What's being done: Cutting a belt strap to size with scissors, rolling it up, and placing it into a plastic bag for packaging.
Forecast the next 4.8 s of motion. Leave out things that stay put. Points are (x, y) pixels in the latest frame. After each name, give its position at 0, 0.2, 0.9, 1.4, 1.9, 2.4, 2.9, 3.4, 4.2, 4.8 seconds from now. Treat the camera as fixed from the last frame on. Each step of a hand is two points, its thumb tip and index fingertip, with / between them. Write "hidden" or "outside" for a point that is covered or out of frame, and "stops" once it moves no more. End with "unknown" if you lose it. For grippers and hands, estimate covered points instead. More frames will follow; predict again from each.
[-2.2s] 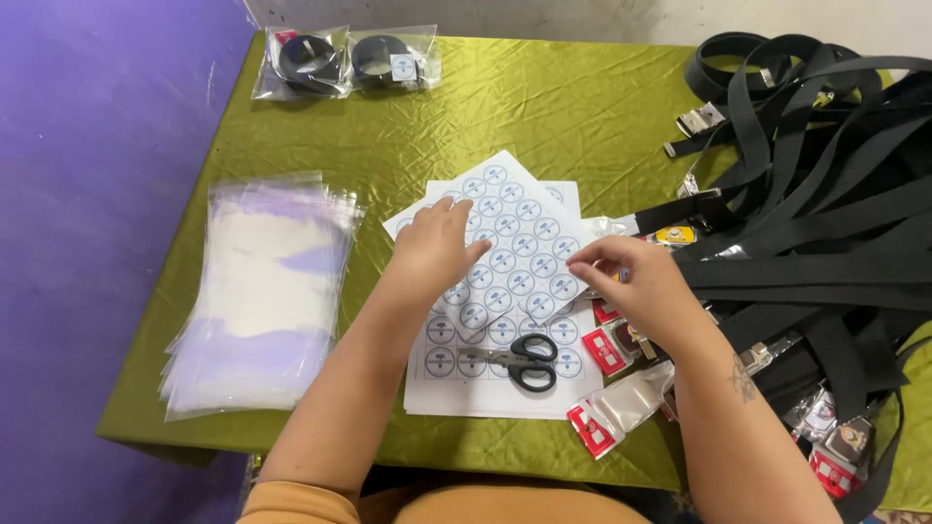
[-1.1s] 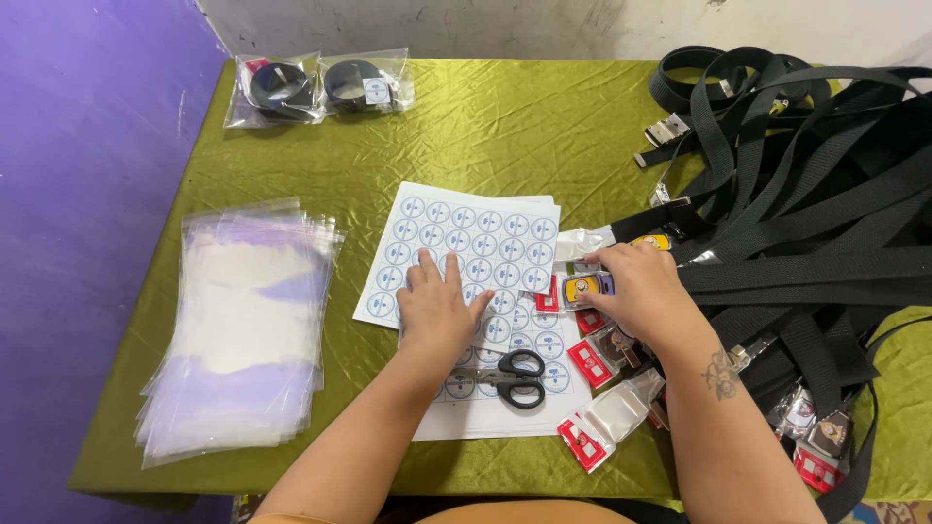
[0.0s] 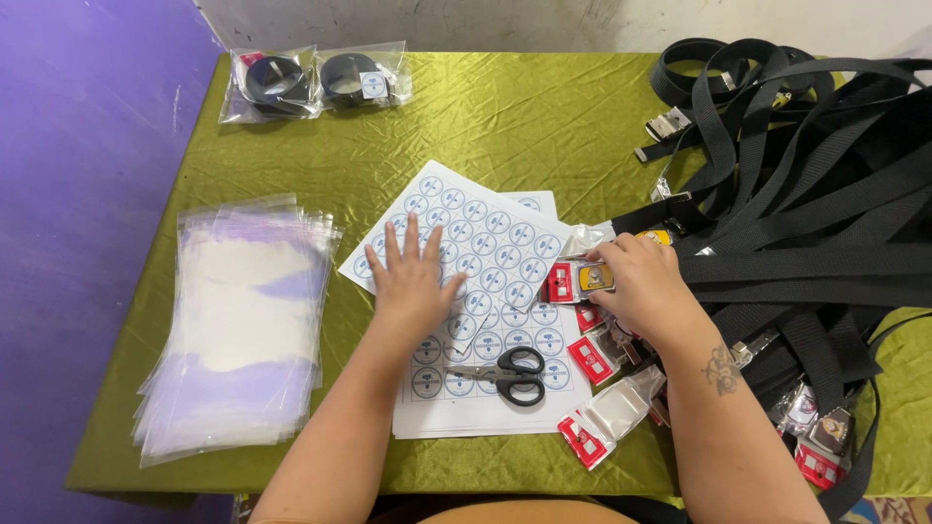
partly cut sheet of round blue stickers: (457, 250) (459, 250) (439, 263) stops
black belt with yellow buckle: (808, 262) (816, 265) (834, 291) (822, 317) (763, 300) (755, 287) (721, 284) (624, 243) (542, 189) (496, 139)
left hand: (461, 270)/(437, 228) (514, 302)/(483, 249) (497, 290)/(483, 238) (474, 218)/(492, 221) (388, 198)/(416, 208) (422, 217)/(412, 208) (470, 216)/(437, 171) (438, 180)/(463, 145) (401, 192)/(400, 155) (618, 287)/(609, 297)
right hand: (595, 299)/(594, 258) (589, 295)/(584, 232) (616, 226)/(627, 178) (563, 281)/(565, 227) (622, 273)/(622, 249) (614, 273)/(614, 253) (556, 262)/(560, 246) (585, 252)/(576, 247) (669, 239)/(648, 213) (629, 185)/(633, 170)

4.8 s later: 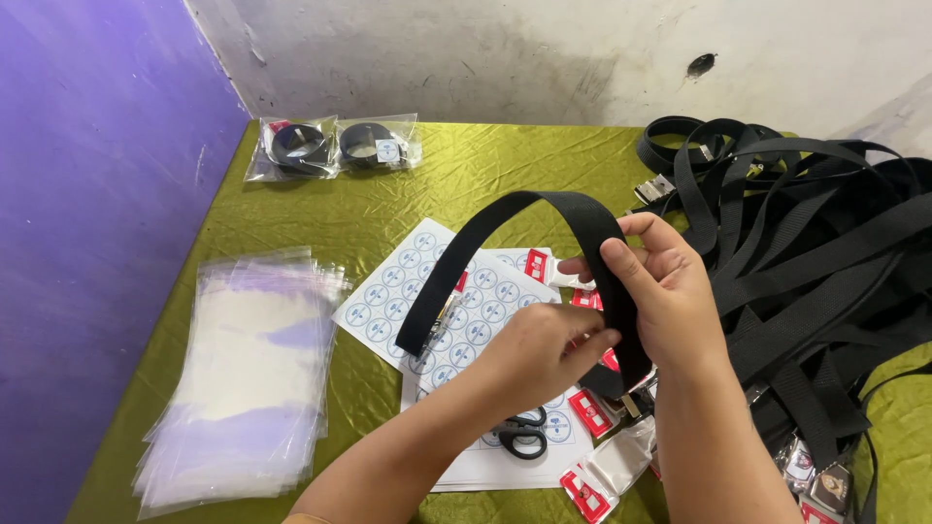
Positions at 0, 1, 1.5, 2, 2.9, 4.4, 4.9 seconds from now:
black belt with yellow buckle: (495, 213) (493, 232) (462, 173) (481, 178) (431, 168) (472, 186) (471, 187)
black-handled scissors: (508, 432) (508, 432) (508, 432) (508, 432) (509, 440) (562, 293) (567, 295)
left hand: (605, 340)/(597, 349) (533, 329)/(542, 326) (461, 218)/(468, 223) (513, 264)/(514, 260) (454, 231)/(456, 228) (506, 274)/(504, 266) (508, 273)/(506, 263)
right hand: (611, 250)/(614, 237) (574, 272)/(571, 261) (549, 340)/(539, 337) (552, 330)/(545, 326) (539, 452)/(532, 435) (572, 341)/(587, 300) (557, 333)/(587, 314)

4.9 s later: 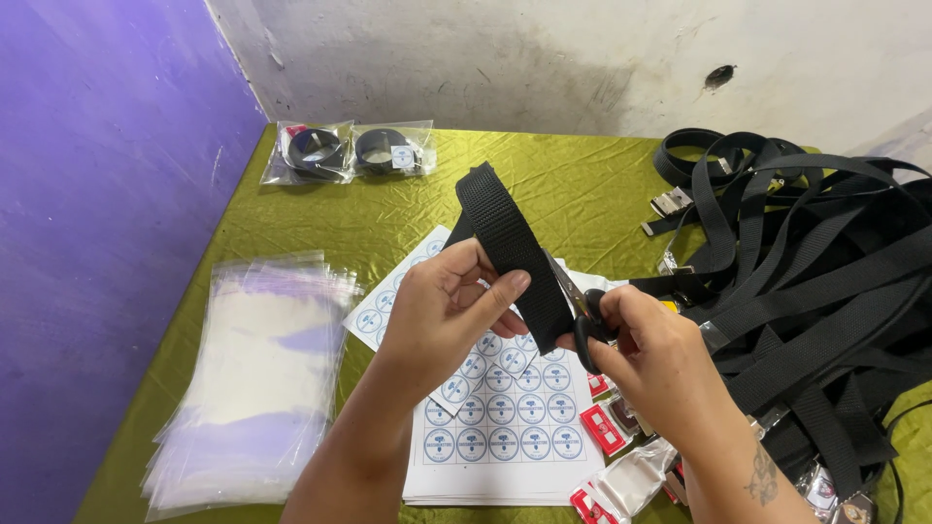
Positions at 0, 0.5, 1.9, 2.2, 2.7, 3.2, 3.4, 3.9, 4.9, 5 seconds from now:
black belt with yellow buckle: (486, 201) (490, 200) (491, 194) (479, 190) (483, 191) (486, 188) (498, 186) (480, 178) (463, 170) (463, 170)
black-handled scissors: (581, 310) (628, 307) (590, 313) (600, 313) (586, 328) (618, 325) (604, 313) (582, 324) (599, 313) (604, 313)
left hand: (522, 289)/(520, 278) (522, 290)/(523, 272) (538, 309)/(533, 273) (522, 298)/(516, 261) (521, 301)/(515, 264) (522, 290)/(521, 250) (541, 310)/(531, 255) (526, 300)/(514, 241) (513, 285)/(497, 229) (513, 284)/(497, 230)
right hand: (571, 349)/(601, 330) (583, 344)/(596, 320) (591, 358)/(617, 331) (578, 358)/(617, 338) (597, 381)/(607, 349) (583, 356)/(589, 338) (577, 351)/(582, 332) (595, 373)/(600, 341) (572, 360)/(591, 348) (576, 354)/(579, 326)

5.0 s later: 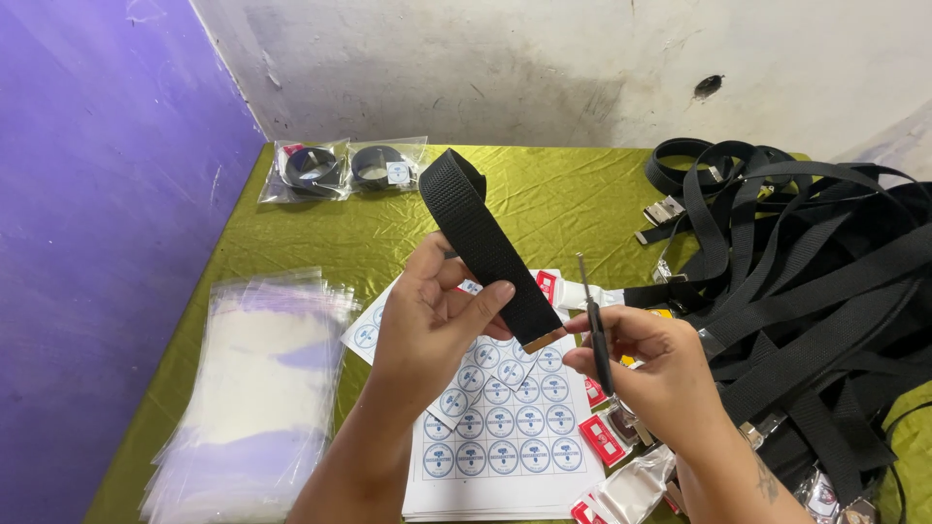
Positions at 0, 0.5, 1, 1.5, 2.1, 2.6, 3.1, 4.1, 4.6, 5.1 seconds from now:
black belt with yellow buckle: (453, 188) (474, 199) (422, 187) (467, 195) (490, 204) (440, 194) (470, 203) (461, 195) (490, 207) (505, 214)
black-handled scissors: (594, 323) (621, 313) (586, 326) (572, 327) (586, 337) (578, 328) (569, 333) (586, 316) (580, 320) (581, 327)
left hand: (504, 296)/(487, 244) (531, 317)/(494, 235) (486, 286)/(434, 209) (526, 319)/(483, 232) (542, 342)/(498, 237) (487, 283)/(460, 220) (514, 299)/(487, 231) (503, 287)/(458, 225) (524, 305)/(490, 240) (524, 313)/(509, 240)
right hand: (568, 364)/(570, 336) (584, 339)/(585, 326) (562, 365)/(580, 346) (569, 377)/(584, 334) (554, 370)/(557, 355) (542, 382)/(589, 356) (576, 376)/(584, 348) (576, 363)/(596, 338) (560, 360)/(597, 341) (561, 360)/(578, 361)

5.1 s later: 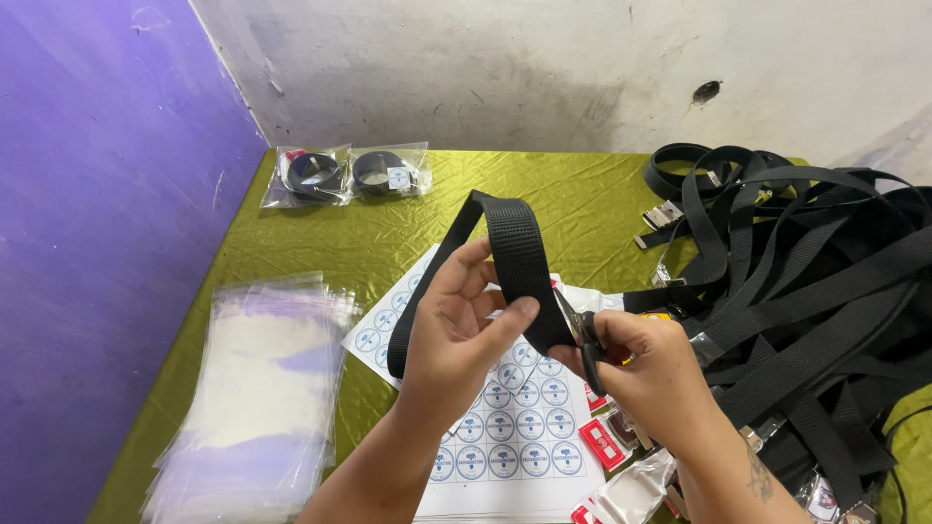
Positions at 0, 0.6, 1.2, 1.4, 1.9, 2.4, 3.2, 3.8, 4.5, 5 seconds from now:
black belt with yellow buckle: (505, 218) (442, 195) (471, 208) (469, 208) (473, 211) (502, 212) (462, 203) (456, 202) (461, 206) (442, 187)
black-handled scissors: (581, 330) (594, 323) (586, 307) (588, 308) (596, 312) (588, 316) (598, 321) (574, 339) (576, 348) (575, 311)
left hand: (524, 316)/(509, 244) (494, 283)/(461, 213) (533, 315)/(485, 226) (537, 314)/(493, 226) (529, 311)/(490, 233) (553, 326)/(530, 253) (498, 292)/(471, 219) (493, 290)/(464, 218) (479, 270)/(465, 213) (498, 281)/(465, 213)
right hand: (561, 363)/(579, 364) (574, 359)/(602, 352) (581, 344)/(616, 314) (573, 336)/(610, 314) (582, 340)/(607, 345) (572, 355)/(601, 337) (559, 376)/(610, 345) (584, 371)/(592, 358) (560, 375)/(584, 380) (553, 339)/(603, 312)

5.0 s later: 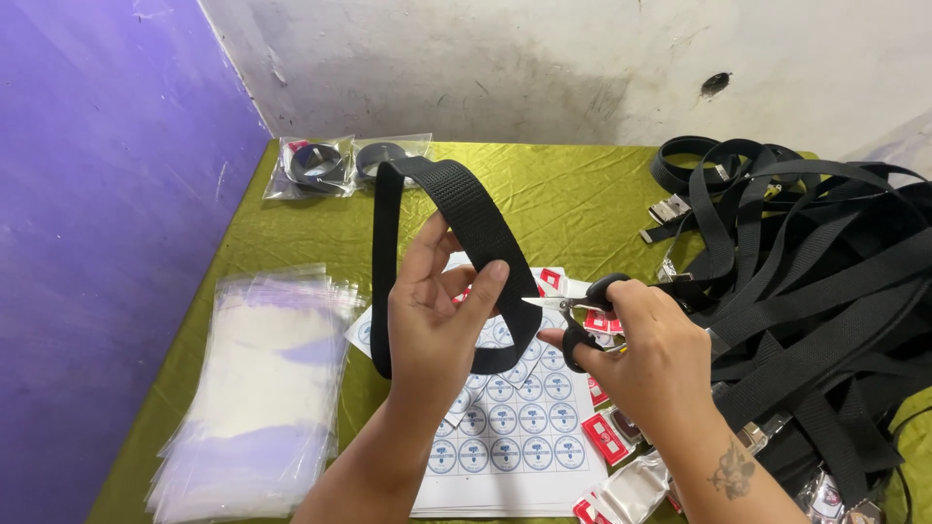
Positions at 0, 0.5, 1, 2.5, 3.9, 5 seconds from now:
black belt with yellow buckle: (444, 182) (462, 185) (471, 186) (460, 183) (463, 166) (492, 184)
black-handled scissors: (577, 309) (597, 310) (586, 329) (584, 313) (567, 341) (588, 322)
left hand: (501, 278)/(467, 209) (512, 286)/(483, 219) (509, 286)/(480, 220) (517, 294)/(479, 228) (497, 275)/(473, 206) (531, 310)/(504, 236)
right hand: (555, 336)/(605, 309) (566, 351)/(593, 333) (548, 396)/(593, 362) (548, 354)/(597, 335) (557, 367)/(564, 361) (559, 349)/(589, 355)

